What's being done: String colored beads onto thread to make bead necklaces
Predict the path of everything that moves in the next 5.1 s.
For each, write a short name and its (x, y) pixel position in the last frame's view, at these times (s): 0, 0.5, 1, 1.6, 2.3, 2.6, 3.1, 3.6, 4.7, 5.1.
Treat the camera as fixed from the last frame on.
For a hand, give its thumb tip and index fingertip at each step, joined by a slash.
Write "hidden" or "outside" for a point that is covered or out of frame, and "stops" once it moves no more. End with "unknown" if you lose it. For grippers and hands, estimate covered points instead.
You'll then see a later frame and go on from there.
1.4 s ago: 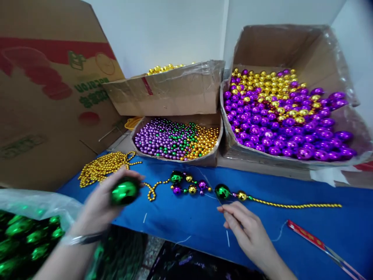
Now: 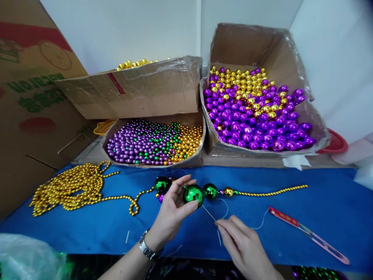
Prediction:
long threaded beading needle: (207, 212) (204, 189) (205, 186) (202, 183) (201, 182) (201, 182) (217, 177) (235, 171) (222, 172) (219, 174)
large green bead: (194, 197) (215, 203) (215, 202) (212, 198) (221, 208) (224, 205) (226, 206) (233, 203) (231, 209) (219, 219)
small gold bead: hidden hidden hidden (191, 165) (211, 185) (220, 194) (223, 197) hidden (236, 226) (229, 229)
left hand: (198, 201)/(191, 177) (181, 159)/(183, 151) (183, 155)/(184, 156) (190, 164)/(194, 163) (226, 190)/(223, 188) (214, 183)/(212, 186) (217, 177)/(216, 173) (238, 128)/(235, 126) (212, 142)/(213, 136) (208, 145)/(209, 140)
right hand: (223, 230)/(212, 225) (226, 221)/(218, 216) (228, 218)/(219, 214) (225, 217)/(216, 212) (234, 217)/(229, 219) (236, 215)/(232, 219) (239, 207)/(233, 197) (242, 193)/(234, 194) (238, 200)/(230, 193) (236, 201)/(228, 194)

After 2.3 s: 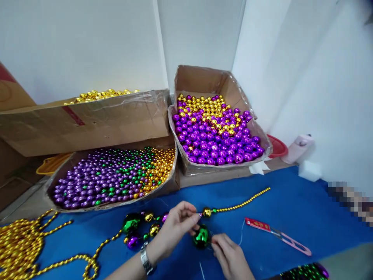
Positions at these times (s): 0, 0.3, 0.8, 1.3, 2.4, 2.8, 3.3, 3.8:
long threaded beading needle: (177, 212) (177, 211) (192, 202) (207, 192) (195, 196) (193, 199) (191, 206) (185, 199)
large green bead: (201, 236) (204, 232) (204, 233) (208, 229) (206, 236) (195, 253) (194, 253) (193, 255)
small gold bead: (185, 214) (195, 222) (200, 223) hidden (212, 255) (206, 261) (202, 265) hidden
medium purple bead: hidden hidden hidden hidden (181, 171) (178, 174) (177, 190) (195, 214)
left hand: (201, 215)/(199, 213) (187, 211)/(186, 214) (190, 203)/(189, 199) (205, 150)/(203, 148) (179, 169)/(181, 163) (176, 172)/(178, 166) (184, 194)/(177, 177) (138, 186)/(141, 186)
right hand: (215, 243)/(211, 247) (216, 240)/(214, 246) (217, 231)/(210, 220) (215, 215)/(209, 217) (212, 223)/(204, 217) (210, 226)/(202, 220) (204, 229)/(197, 221) (204, 230)/(199, 222)

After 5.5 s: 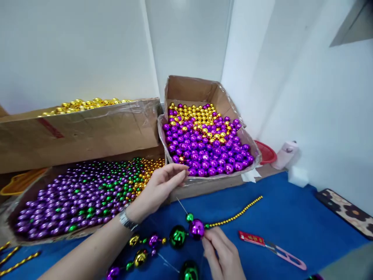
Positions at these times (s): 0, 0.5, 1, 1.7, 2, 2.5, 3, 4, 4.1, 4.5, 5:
long threaded beading needle: (184, 208) (190, 205) (196, 201) (173, 214) (173, 215) (174, 218) (171, 216) (165, 213) (162, 216) (160, 213) (169, 215)
large green bead: (189, 272) (190, 268) (191, 265) (193, 273) (194, 274) (194, 274) (194, 276) (194, 277) (194, 279) (194, 275) (194, 274)
medium purple bead: (197, 229) (201, 227) (204, 225) (194, 232) (195, 233) (195, 232) (193, 237) (197, 238) (195, 240) (194, 236) (200, 235)
small green bead: (190, 218) (195, 215) (199, 212) (183, 220) (184, 222) (183, 222) (181, 228) (186, 228) (184, 230) (183, 227) (189, 225)
medium gold bead: hidden hidden (186, 155) (158, 201) (158, 203) (167, 211) (166, 222) (176, 222) (173, 224) (171, 221) (178, 219)
small purple bead: hidden hidden hidden hidden hidden hidden hidden hidden hidden (152, 203) (166, 210)
left hand: (187, 175)/(191, 169) (184, 160)/(186, 158) (189, 156)/(192, 151) (151, 194)/(160, 192) (152, 194)/(160, 194) (161, 206)/(166, 203) (164, 221)/(169, 212) (124, 212)/(128, 212) (132, 203)/(135, 202) (148, 203)/(152, 201) (163, 210)/(163, 204)

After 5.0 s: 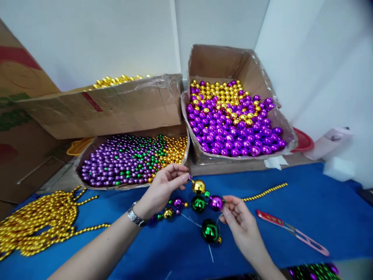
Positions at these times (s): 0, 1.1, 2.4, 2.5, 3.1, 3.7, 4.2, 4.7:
long threaded beading needle: (193, 182) (252, 189) (303, 167) (298, 167) (259, 174) (195, 223) (213, 212) (208, 219)
large green bead: (210, 231) (209, 231) (165, 223) stops
small gold bead: (219, 240) (220, 234) (178, 227) stops
medium purple bead: (216, 204) (227, 229) (187, 230) stops
small green bead: (207, 194) hidden (197, 232) stops
medium gold bead: (199, 187) (245, 223) (207, 234) stops
small purple bead: (189, 177) hidden (215, 219) stops
large green bead: hidden hidden hidden hidden hidden (144, 199) (179, 197) (181, 194)
left hand: (190, 176)/(188, 171) (243, 196)/(244, 178) unknown
right hand: (224, 208)/(223, 199) (255, 211)/(246, 209) (285, 196)/(279, 184) (281, 197)/(275, 185) (253, 205)/(246, 195) (218, 249)/(207, 239) (232, 242)/(222, 231) (230, 247)/(220, 237)

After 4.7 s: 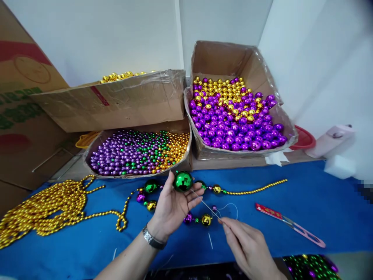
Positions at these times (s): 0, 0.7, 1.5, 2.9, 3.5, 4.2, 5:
long threaded beading needle: (207, 206) (206, 205) (210, 205) (215, 183) (202, 182) (210, 187) (231, 183)
large green bead: (183, 182) (184, 182) (198, 192) (221, 201) (214, 200) (221, 202) (228, 201)
small gold bead: hidden hidden hidden hidden (187, 163) (203, 175) hidden
left hand: (176, 174)/(193, 180) (177, 175)/(196, 180) (189, 185)/(207, 190) (174, 151)/(173, 151) (186, 163)/(190, 159) (206, 177)/(205, 171) (244, 166)/(245, 171)
right hand: (228, 231)/(218, 222) (227, 229)/(218, 221) (225, 225)/(218, 220) (225, 213)/(222, 218) (226, 215)/(221, 217) (234, 216)/(228, 214) (238, 198)/(230, 192)

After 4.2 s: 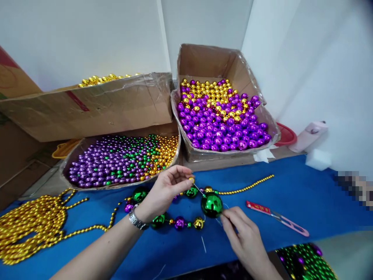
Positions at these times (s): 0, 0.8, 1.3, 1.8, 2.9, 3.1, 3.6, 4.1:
long threaded beading needle: (200, 191) (220, 185) (234, 182) (215, 173) (207, 183) (209, 190) (204, 177) (199, 177)
large green bead: (212, 205) (218, 204) (221, 204) (220, 204) (215, 207) (213, 208) (212, 211) (209, 216)
small gold bead: (191, 180) hidden hidden hidden hidden hidden hidden (209, 231)
medium purple bead: hidden hidden hidden (204, 142) (198, 163) (203, 178) (210, 190) (205, 191)
left hand: (195, 183)/(194, 175) (230, 169)/(231, 174) (205, 136)/(208, 131) (204, 138)/(207, 135) (199, 162)/(201, 157) (201, 176)/(204, 168) (151, 154)/(149, 155) (157, 161)/(156, 158)
right hand: (225, 219)/(219, 218) (228, 200)/(220, 195) (228, 193)/(220, 190) (225, 199)/(217, 189) (219, 205)/(210, 197) (217, 205)/(209, 197) (216, 206)/(211, 200) (212, 206)/(206, 200)

